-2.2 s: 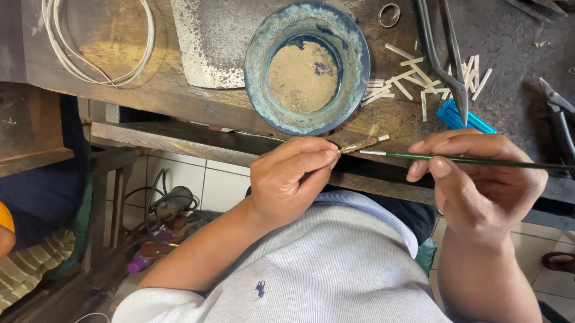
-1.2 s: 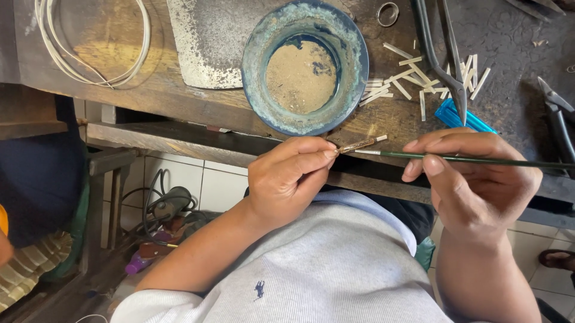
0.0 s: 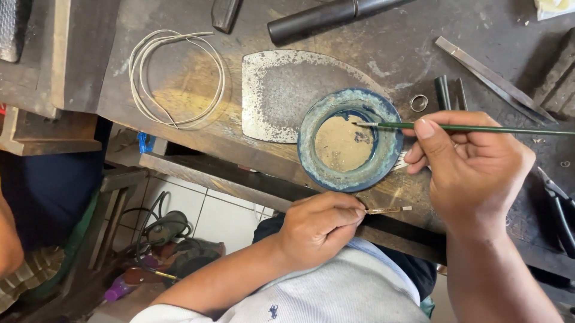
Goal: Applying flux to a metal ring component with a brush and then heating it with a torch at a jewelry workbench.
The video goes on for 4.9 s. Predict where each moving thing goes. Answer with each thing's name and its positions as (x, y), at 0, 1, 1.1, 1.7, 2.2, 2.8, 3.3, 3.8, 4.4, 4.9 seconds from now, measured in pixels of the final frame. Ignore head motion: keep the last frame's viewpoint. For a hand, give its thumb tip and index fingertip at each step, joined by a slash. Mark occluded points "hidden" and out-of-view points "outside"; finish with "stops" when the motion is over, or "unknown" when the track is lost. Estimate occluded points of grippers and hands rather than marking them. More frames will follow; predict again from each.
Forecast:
thin green-handled brush: (467, 128) (507, 234) (507, 235) (507, 235) (508, 237) (502, 232) (498, 233) (516, 206) (470, 124) (512, 166)
slender metal ring component: (386, 210) (396, 210) (397, 210) (399, 209) (399, 209) (399, 208) (400, 209) (398, 215) (387, 216) (390, 207)
left hand: (360, 217)/(361, 217) (368, 217)/(371, 217) (369, 216)/(373, 220) (373, 217)/(374, 217) (374, 216)/(376, 217) (372, 217)/(375, 215) (373, 217)/(375, 216) (373, 223)/(371, 223) (364, 223)/(361, 222) (363, 216)/(364, 215)
right hand: (420, 119)/(421, 123) (472, 224)/(468, 222) (467, 224)/(465, 224) (465, 224)/(466, 223) (469, 226)/(469, 225) (470, 222)/(468, 223) (467, 224)/(465, 225) (490, 197)/(488, 194) (428, 112)/(423, 124) (488, 150)/(475, 159)

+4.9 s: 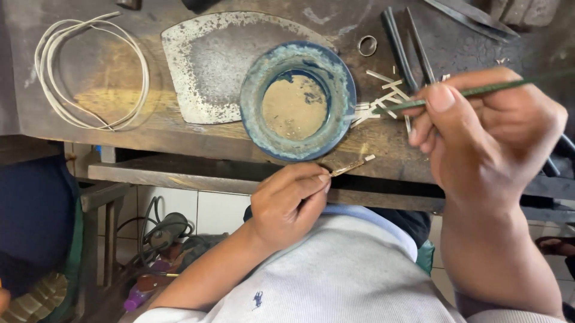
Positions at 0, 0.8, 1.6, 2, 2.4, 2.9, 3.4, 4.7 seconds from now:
thin green-handled brush: (463, 94) (470, 172) (460, 171) (461, 172) (460, 173) (462, 172) (452, 176) (458, 173)
right hand: (434, 82)/(426, 96) (440, 164)/(435, 166) (430, 163)/(428, 171) (434, 170)/(429, 174) (431, 167)/(429, 176) (438, 168)/(433, 170) (418, 173)/(419, 170) (426, 168)/(426, 170)

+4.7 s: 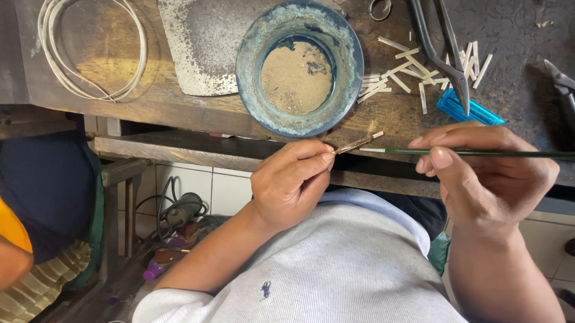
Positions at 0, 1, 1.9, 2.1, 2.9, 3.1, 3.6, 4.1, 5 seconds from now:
thin green-handled brush: (471, 153) (473, 153) (462, 157) (460, 159) (424, 28) (416, 29) (467, 71) (476, 146) (469, 150)
slender metal ring component: (357, 144) (357, 144) (358, 144) (357, 144) (337, 148) (336, 145) (345, 141) (353, 143) (354, 142)
left hand: (329, 161)/(330, 160) (330, 160)/(329, 159) (330, 159)/(329, 156) (328, 159)/(327, 156) (314, 163)/(312, 165) (312, 163)/(309, 163) (317, 156)/(317, 156) (328, 160)/(324, 156) (327, 159)/(326, 158)
right hand: (434, 146)/(435, 148) (435, 147)/(437, 150) (422, 154)/(423, 153) (422, 154)/(423, 153) (371, 23)/(374, 38) (367, 23)/(371, 39) (449, 59)/(441, 65) (449, 142)/(440, 144) (440, 145)/(434, 148)

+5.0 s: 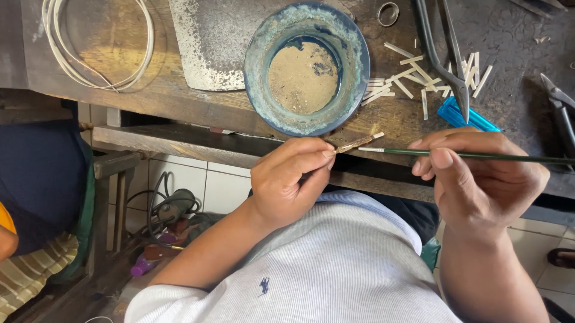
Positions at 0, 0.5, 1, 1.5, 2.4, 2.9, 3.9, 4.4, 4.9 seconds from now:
thin green-handled brush: (469, 155) (465, 156) (461, 159) (459, 156) (467, 155) (473, 158) (495, 136) (426, 32) (452, 54)
slender metal ring component: (358, 143) (357, 143) (355, 144) (356, 144) (356, 144) (358, 144) (352, 150) (341, 148) (346, 145)
left hand: (330, 158)/(330, 157) (328, 157)/(328, 156) (329, 158)/(328, 159) (329, 158)/(328, 158) (330, 158)/(329, 158) (330, 159)/(330, 159) (326, 162)/(324, 163) (316, 162)/(313, 163) (321, 157)/(319, 160)
right hand: (441, 149)/(435, 152) (439, 152)/(432, 152) (436, 155)/(429, 153) (432, 151)/(425, 153) (443, 148)/(439, 151) (447, 152)/(441, 154) (477, 127)/(474, 134) (382, 23)/(381, 35) (440, 40)/(440, 49)

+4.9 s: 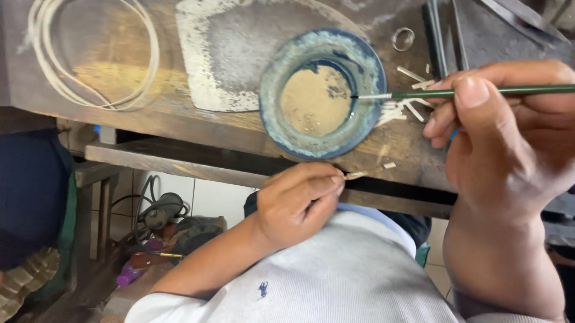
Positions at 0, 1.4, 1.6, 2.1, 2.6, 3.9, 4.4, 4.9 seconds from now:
thin green-handled brush: (481, 92) (492, 187) (494, 187) (504, 187) (493, 185) (459, 65) (513, 113) (510, 183)
left hand: (341, 183)/(339, 186) (350, 182)/(350, 183) (349, 183)/(349, 182) (348, 182)/(348, 183) (348, 183)/(347, 184) (337, 187)/(337, 186) (340, 177)/(341, 178) (349, 181)/(349, 179)
right hand: (471, 78)/(466, 83) (460, 183)/(459, 180) (467, 182)/(462, 179) (487, 182)/(482, 176) (464, 181)/(457, 179) (412, 52)/(410, 69) (496, 104)/(480, 110) (480, 177)/(469, 175)

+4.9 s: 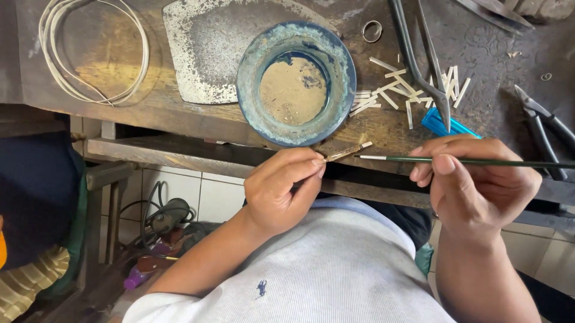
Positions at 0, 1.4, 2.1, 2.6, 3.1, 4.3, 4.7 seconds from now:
thin green-handled brush: (470, 161) (454, 162) (449, 160) (446, 162) (448, 164) (451, 117) (393, 23)
slender metal ring component: (346, 153) (346, 152) (345, 153) (345, 153) (344, 153) (329, 165) (328, 156)
left hand: (321, 166)/(319, 163) (323, 168)/(320, 167) (322, 167)/(319, 166) (321, 166)/(320, 167) (321, 167)/(319, 166) (303, 177)/(304, 177) (305, 172)/(305, 170)
right hand: (441, 157)/(435, 157) (432, 159)/(426, 177) (425, 156)/(419, 157) (422, 157)/(416, 162) (422, 159)/(416, 178) (470, 119)/(464, 127) (354, 25)/(353, 27)

